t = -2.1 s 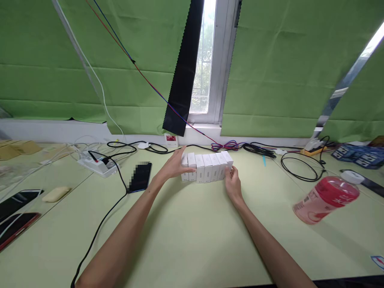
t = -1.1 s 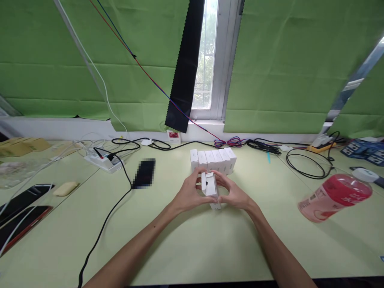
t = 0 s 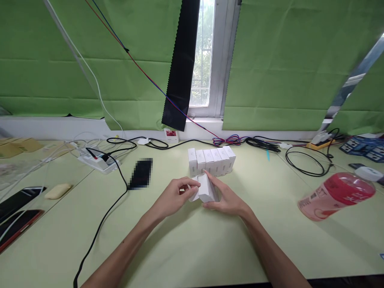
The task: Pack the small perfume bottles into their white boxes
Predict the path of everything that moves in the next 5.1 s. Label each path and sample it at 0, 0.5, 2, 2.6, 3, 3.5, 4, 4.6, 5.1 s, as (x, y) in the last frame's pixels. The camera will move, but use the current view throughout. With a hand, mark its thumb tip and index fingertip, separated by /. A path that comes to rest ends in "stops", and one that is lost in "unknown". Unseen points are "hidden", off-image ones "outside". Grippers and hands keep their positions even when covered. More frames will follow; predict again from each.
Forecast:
white perfume box with green flower picture: (206, 189) (208, 193) (212, 203) (213, 199) (210, 200) (213, 200) (221, 196) stops
clear glass perfume bottle: hidden hidden hidden hidden hidden (193, 203) (182, 198) (178, 188) (179, 186)
left hand: (200, 186)/(202, 188) (199, 192)/(207, 187) (199, 214)/(202, 219) (208, 207)/(211, 201) (201, 207)/(200, 212) (191, 202)/(189, 207) (176, 193)/(175, 195) (179, 179)/(178, 180) (206, 212)/(209, 191)
right hand: (203, 207)/(204, 171) (202, 213)/(196, 180) (204, 192)/(211, 198) (217, 175)/(216, 185) (213, 222)/(206, 189) (221, 219)/(212, 189) (228, 213)/(220, 187) stops

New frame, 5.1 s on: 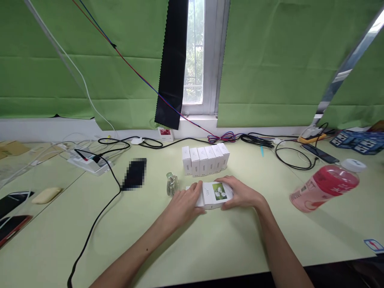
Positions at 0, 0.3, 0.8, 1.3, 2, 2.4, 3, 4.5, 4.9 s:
white perfume box with green flower picture: (218, 193) (227, 185) (238, 179) (226, 184) (220, 189) (220, 190) (226, 173) (227, 179) (217, 184)
white cardboard insert: (197, 196) (203, 201) (206, 196) (208, 208) (206, 209) (205, 213) (208, 219) stops
left hand: (201, 210)/(203, 188) (198, 207)/(197, 198) (203, 187)/(202, 190) (209, 195)/(204, 204) (201, 195)/(196, 183) (206, 193)/(203, 195) (219, 183)/(220, 190) (211, 182)/(208, 202) (217, 191)/(217, 197)
right hand: (225, 209)/(215, 183) (230, 198)/(226, 175) (240, 174)/(228, 167) (230, 174)/(216, 175) (220, 180)/(211, 177) (223, 187)/(213, 174) (238, 172)/(218, 162) (228, 171)/(231, 164) (214, 181)/(223, 170)

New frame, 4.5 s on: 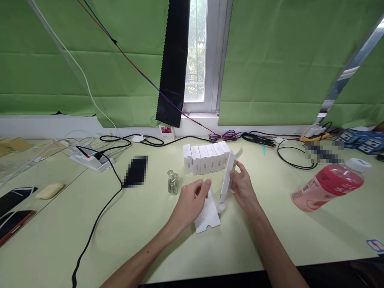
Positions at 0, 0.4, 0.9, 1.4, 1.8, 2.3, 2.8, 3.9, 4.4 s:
white perfume box with green flower picture: (228, 178) (218, 182) (214, 198) (207, 209) (209, 211) (207, 212) (206, 211) (231, 211) (249, 184)
white cardboard insert: (208, 214) (208, 214) (208, 214) (197, 226) (199, 228) (200, 232) (203, 234) (225, 229) (240, 192)
left hand: (211, 180)/(208, 200) (218, 189)/(218, 195) (194, 189)/(188, 203) (199, 203)/(195, 196) (200, 204)/(198, 203) (198, 208)/(196, 212) (195, 216)/(198, 211) (204, 214)/(202, 223) (176, 188)/(165, 172)
right hand: (229, 169)/(231, 162) (214, 179)/(224, 168) (211, 188)/(212, 178) (205, 201)/(211, 195) (205, 202)/(211, 193) (202, 205)/(208, 193) (203, 205)/(203, 192) (221, 201)/(224, 186) (243, 175)/(249, 170)

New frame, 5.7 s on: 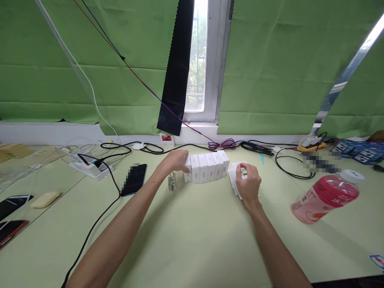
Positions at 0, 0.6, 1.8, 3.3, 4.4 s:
white cardboard insert: (235, 185) (245, 193) stops
white perfume box with yellow flower picture: (188, 168) (194, 196) (202, 201) (203, 206) (197, 210)
left hand: (189, 173)/(188, 160) (195, 207)/(194, 185) (193, 202)/(195, 202) (192, 215)/(188, 206) (181, 217)/(178, 214)
right hand: (240, 166)/(238, 167) (199, 221)/(196, 177) (206, 220)/(197, 182) (206, 226)/(195, 192) (207, 228)/(198, 200)

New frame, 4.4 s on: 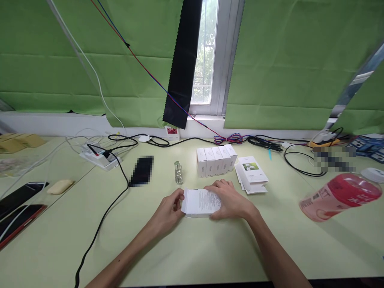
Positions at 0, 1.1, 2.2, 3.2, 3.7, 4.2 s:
white perfume box with yellow flower picture: (203, 202) (204, 201) (204, 201) (216, 206) (214, 198) (215, 198)
left hand: (187, 208)/(184, 205) (191, 211)/(189, 197) (194, 211)/(188, 192) (203, 212)/(200, 195) (207, 208)/(203, 188) (207, 208)/(203, 189)
right hand: (213, 220)/(204, 193) (191, 219)/(189, 196) (191, 221)/(188, 196) (198, 220)/(208, 207) (207, 217)/(211, 201) (208, 222)/(213, 202)

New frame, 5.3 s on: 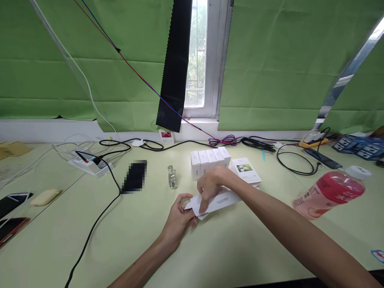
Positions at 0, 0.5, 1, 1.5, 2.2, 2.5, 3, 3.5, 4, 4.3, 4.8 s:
white perfume box with yellow flower picture: (217, 201) (220, 202) (225, 198) (225, 199) (225, 201) (224, 200) (223, 208) (222, 213) (211, 207) (214, 207) (219, 200)
white cardboard insert: hidden hidden hidden hidden hidden hidden hidden (196, 220) (193, 217) (191, 214) (190, 214)
perfume bottle with gold cap: hidden hidden hidden hidden hidden hidden hidden (196, 213) (190, 209) (184, 210) (169, 213)
left hand: (203, 209)/(194, 199) (203, 209)/(193, 196) (195, 203)/(187, 205) (198, 208)/(204, 205) (201, 213)/(211, 210) (202, 215)/(216, 207) (202, 212)/(212, 204) (204, 213)/(211, 211) (197, 213)/(203, 206) (192, 214)/(197, 209) (177, 214)/(182, 210)
right hand: (206, 220)/(208, 203) (204, 217)/(202, 202) (210, 210)/(205, 197) (211, 209)/(204, 202) (210, 213)/(201, 206) (209, 210)/(203, 207) (203, 199)/(208, 209) (199, 202)/(211, 210) (216, 236)/(202, 201) (217, 232)/(205, 202) (219, 228)/(206, 188)

